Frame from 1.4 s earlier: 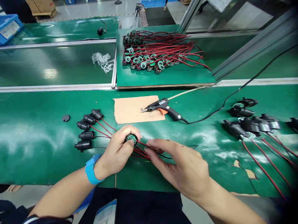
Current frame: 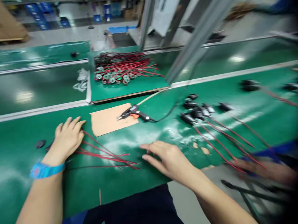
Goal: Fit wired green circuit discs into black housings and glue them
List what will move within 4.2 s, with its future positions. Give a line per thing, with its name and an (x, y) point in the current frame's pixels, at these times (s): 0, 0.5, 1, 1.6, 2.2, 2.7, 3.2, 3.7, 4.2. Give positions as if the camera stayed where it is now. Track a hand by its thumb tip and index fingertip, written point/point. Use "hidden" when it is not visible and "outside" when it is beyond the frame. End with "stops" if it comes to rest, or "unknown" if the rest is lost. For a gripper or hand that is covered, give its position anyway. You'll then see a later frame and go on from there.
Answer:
black hot glue gun: (133, 111) (133, 111) (133, 111) (133, 111) (133, 111) (143, 105) (152, 109) (149, 110) (147, 107)
black housing with wired green disc: (188, 119) (178, 124) (129, 138) (125, 141) (122, 138) (118, 135) (117, 135) (118, 135) (115, 135)
left hand: (82, 130)/(85, 124) (133, 146)/(143, 132) (131, 141)/(134, 131) (133, 142)/(127, 135) (131, 137)/(129, 129) (124, 133)/(123, 126) (124, 133)/(123, 126) (125, 133)/(123, 126) (122, 132)/(119, 125)
right hand: (146, 155)/(142, 147) (176, 125)/(179, 122) (143, 140)/(139, 132) (139, 136)/(140, 140) (140, 124)/(140, 116) (146, 110)/(146, 108) (148, 117)/(155, 117) (147, 117)/(150, 114) (143, 118)/(148, 108)

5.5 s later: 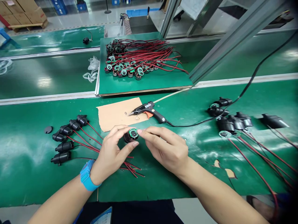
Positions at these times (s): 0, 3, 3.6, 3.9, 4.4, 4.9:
black housing with wired green disc: (131, 135) (90, 116) stops
black housing with wired green disc: (225, 125) hidden (134, 133) (126, 140) (123, 142) (119, 140)
left hand: (137, 142)/(136, 129) (140, 147)/(140, 126) (134, 142)/(133, 128) (134, 143)/(127, 135) (137, 147)/(129, 130) (132, 140)/(126, 131)

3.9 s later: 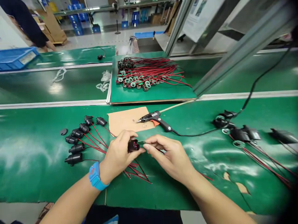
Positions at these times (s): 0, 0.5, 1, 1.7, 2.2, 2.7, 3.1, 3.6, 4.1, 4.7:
black hot glue gun: (155, 118) (155, 118) (154, 117) (175, 120) (174, 123) (172, 131) (158, 118) stops
black housing with wired green disc: (133, 146) (135, 146) (132, 145) (127, 140) (126, 140) (126, 140) (126, 141) (135, 144) (135, 142) (136, 141)
left hand: (142, 148)/(136, 140) (145, 151)/(138, 135) (141, 144)/(135, 136) (138, 142)/(133, 132) (137, 142)/(133, 134) (137, 141)/(133, 134) (137, 142)/(133, 135) (141, 149)/(140, 130) (142, 147)/(143, 138) (136, 141)/(142, 138)
right hand: (144, 144)/(143, 146) (146, 142)/(146, 146) (157, 124)/(164, 117) (162, 129)/(173, 127) (166, 129)/(168, 122) (169, 131)/(172, 121) (157, 128)/(163, 118) (149, 139)/(148, 138) (149, 149)/(142, 143) (149, 148)/(141, 143)

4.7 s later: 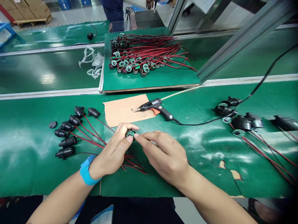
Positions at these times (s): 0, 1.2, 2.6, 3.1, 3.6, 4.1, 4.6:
black housing with wired green disc: (130, 134) (115, 122) (95, 111) stops
black housing with wired green disc: (225, 111) (225, 111) (221, 115) (243, 134) (186, 135) (131, 139) (131, 137)
left hand: (131, 134)/(138, 130) (115, 126)/(119, 119) (123, 135)/(126, 123) (134, 144)/(136, 132) (143, 153)/(146, 129) (136, 142)/(138, 131) (140, 145)/(142, 129)
right hand: (146, 142)/(136, 136) (146, 141)/(144, 127) (213, 116)/(222, 116) (235, 138)/(236, 136) (183, 136)/(183, 140) (146, 138)/(143, 134) (148, 134)/(149, 134)

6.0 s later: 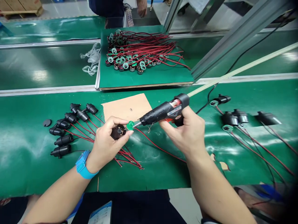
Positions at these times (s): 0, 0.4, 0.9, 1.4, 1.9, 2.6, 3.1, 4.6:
black hot glue gun: (171, 110) (171, 109) (166, 121) (145, 102) stops
black housing with wired green disc: (118, 132) (119, 133) (119, 132) (119, 134) (129, 129) (130, 131) (127, 132) hidden
left hand: (131, 132)/(126, 124) (131, 132)/(126, 125) (130, 132)/(127, 125) (132, 134)/(129, 126) (137, 137)/(136, 121) (136, 135)/(139, 126) (129, 131)/(135, 127) (122, 133)/(120, 121)
right hand: (161, 117)/(169, 117) (162, 117)/(165, 114) (162, 118)/(164, 110) (146, 119)/(145, 110) (146, 129)/(142, 128) (144, 140)/(136, 134) (140, 139)/(139, 135) (226, 117)/(238, 121)

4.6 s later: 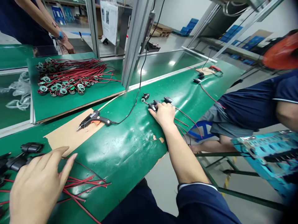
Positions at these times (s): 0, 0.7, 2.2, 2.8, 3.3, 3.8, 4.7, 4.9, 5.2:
black hot glue gun: (95, 118) (95, 118) (100, 112) (100, 121) (103, 121) (98, 118) (89, 122) stops
black housing with wired green disc: (153, 107) (83, 155) (71, 160) (68, 160) (67, 161) (67, 161) (80, 153) stops
left hand: (75, 160)/(69, 148) (82, 159)/(86, 144) (84, 154)/(76, 150) (82, 154)/(74, 150) (82, 153)/(74, 150) (81, 154)/(74, 149) (89, 156)/(85, 142) (89, 156)/(85, 143) (87, 155)/(85, 141)
right hand: (149, 109)/(156, 109) (95, 160)/(88, 147) (107, 121)/(106, 115) (103, 130)/(105, 119) (106, 129)/(107, 118) (103, 129)/(105, 116) (95, 145)/(87, 145) (98, 145)/(83, 147) (99, 151)/(86, 151)

